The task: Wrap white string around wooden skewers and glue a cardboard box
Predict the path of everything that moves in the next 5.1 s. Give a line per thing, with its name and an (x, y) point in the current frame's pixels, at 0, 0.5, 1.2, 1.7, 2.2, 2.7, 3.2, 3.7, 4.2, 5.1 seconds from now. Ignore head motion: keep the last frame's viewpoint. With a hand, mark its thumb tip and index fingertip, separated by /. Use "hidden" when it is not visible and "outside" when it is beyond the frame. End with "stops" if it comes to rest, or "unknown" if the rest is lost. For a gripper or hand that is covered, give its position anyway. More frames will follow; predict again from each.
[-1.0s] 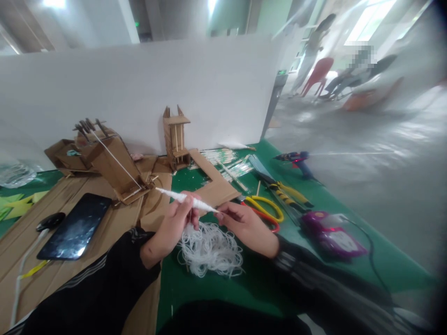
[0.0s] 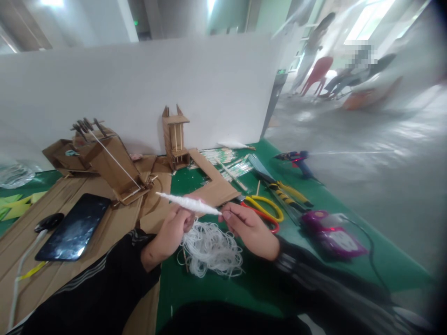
string-wrapped wooden skewer: (190, 204) (186, 240) (202, 254) (206, 266) (205, 265) (209, 271) (220, 252) (214, 265) (210, 264) (216, 257)
left hand: (196, 208)/(201, 204) (196, 200)/(198, 214) (205, 214)/(208, 225) (208, 220)/(211, 227) (205, 217)/(208, 226) (205, 222)/(208, 226) (207, 227)/(210, 232) (202, 228)/(196, 247) (202, 224)/(198, 242) (182, 217)/(170, 236)
right hand: (224, 212)/(221, 223) (225, 235)/(229, 252) (219, 229)/(211, 224) (211, 228)/(212, 235) (214, 228)/(216, 231) (206, 243)/(210, 240) (220, 232)/(224, 236) (213, 243)/(220, 244) (221, 229)/(227, 237) (232, 214)/(239, 226)

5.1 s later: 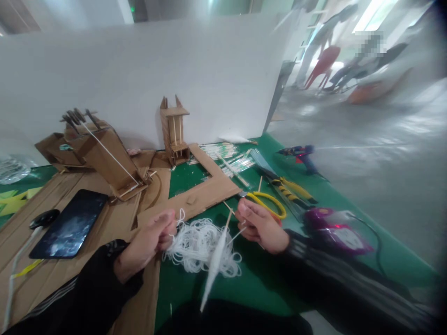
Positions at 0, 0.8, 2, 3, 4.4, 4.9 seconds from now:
string-wrapped wooden skewer: (217, 256) (210, 258) (210, 261) (207, 251) (191, 214) (192, 203)
left hand: (182, 214)/(169, 233) (189, 233)/(174, 248) (211, 236)/(211, 238) (171, 225)/(178, 199) (194, 210)/(199, 211) (185, 201)/(191, 199)
right hand: (234, 212)/(241, 223) (229, 213)/(237, 224) (225, 216)/(228, 231) (231, 227)/(224, 229) (215, 229)/(226, 227) (222, 212)/(223, 222)

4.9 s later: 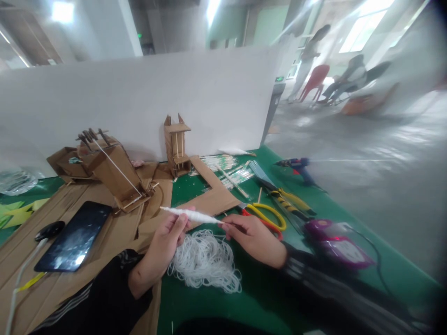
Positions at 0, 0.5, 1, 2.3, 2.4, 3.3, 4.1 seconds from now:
left hand: (187, 214)/(192, 211) (181, 211)/(188, 209) (180, 211)/(183, 214) (182, 213)/(182, 217) (182, 214)/(181, 217) (180, 215)/(182, 215) (184, 212)/(186, 210)
right hand: (222, 225)/(223, 234) (224, 221)/(224, 226) (226, 222)/(228, 226) stops

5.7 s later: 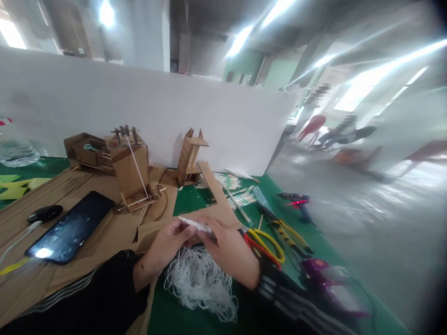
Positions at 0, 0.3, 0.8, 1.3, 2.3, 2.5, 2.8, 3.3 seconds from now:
string-wrapped wooden skewer: (196, 224) (200, 216) (233, 169) (242, 174) stops
loose bundle of white string: (200, 282) (200, 282) (200, 282) (200, 282) (214, 284) (215, 286) (212, 278) (210, 266)
bare wooden skewer: hidden hidden (235, 258) (235, 258) (235, 258) (246, 262) (260, 269) (248, 234)
left hand: (196, 226)/(195, 226) (195, 225)/(193, 229) (194, 223)/(193, 231) (195, 224)/(194, 232) (211, 279)/(217, 257) (208, 281)/(215, 274) (206, 273)/(215, 274) (197, 260)/(217, 253)
right hand: (203, 232)/(196, 222) (213, 218)/(204, 213) (240, 173)/(242, 169) (234, 176)/(237, 171) (247, 263)/(244, 261) (259, 270)/(254, 267) (281, 288)/(277, 292) (236, 249)/(237, 250)

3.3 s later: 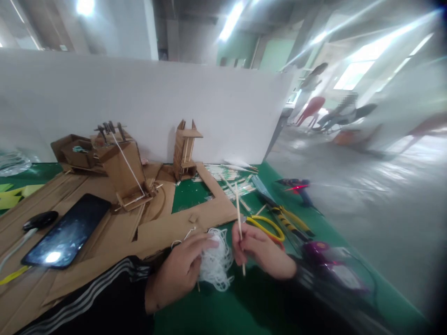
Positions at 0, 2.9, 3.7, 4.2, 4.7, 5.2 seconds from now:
loose bundle of white string: (213, 258) (255, 244) (241, 235) stops
bare wooden skewer: (240, 228) hidden (215, 238) (231, 231) (247, 224) (231, 233)
left hand: (198, 254)/(217, 245) (200, 242)/(204, 236) (188, 234)/(189, 234) (137, 186)/(117, 183) (192, 232)/(191, 230) (207, 255)/(207, 243)

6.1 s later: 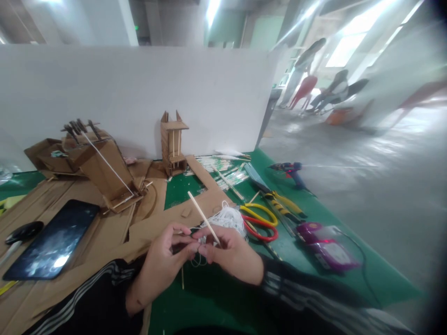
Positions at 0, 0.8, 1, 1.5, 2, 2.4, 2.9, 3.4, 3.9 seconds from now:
bare wooden skewer: (210, 227) (204, 230) (204, 232) (235, 254) (241, 277) stops
scissors with red and yellow handles: (252, 217) (252, 217) (252, 217) (252, 217) (251, 218) (253, 223) (243, 228) (228, 236) (203, 251)
left hand: (196, 242)/(188, 234) (197, 247)/(199, 248) (196, 246)/(198, 248) (186, 232)/(185, 234) (184, 229)/(178, 234) (185, 230)/(194, 226) (187, 236)/(195, 230) (183, 237)/(185, 229) (181, 238)/(182, 230)
right hand: (198, 246)/(195, 238) (204, 237)/(207, 250) (203, 239)/(208, 252) (242, 257)/(239, 260) (260, 221)/(254, 212) (262, 228)/(254, 217) unknown

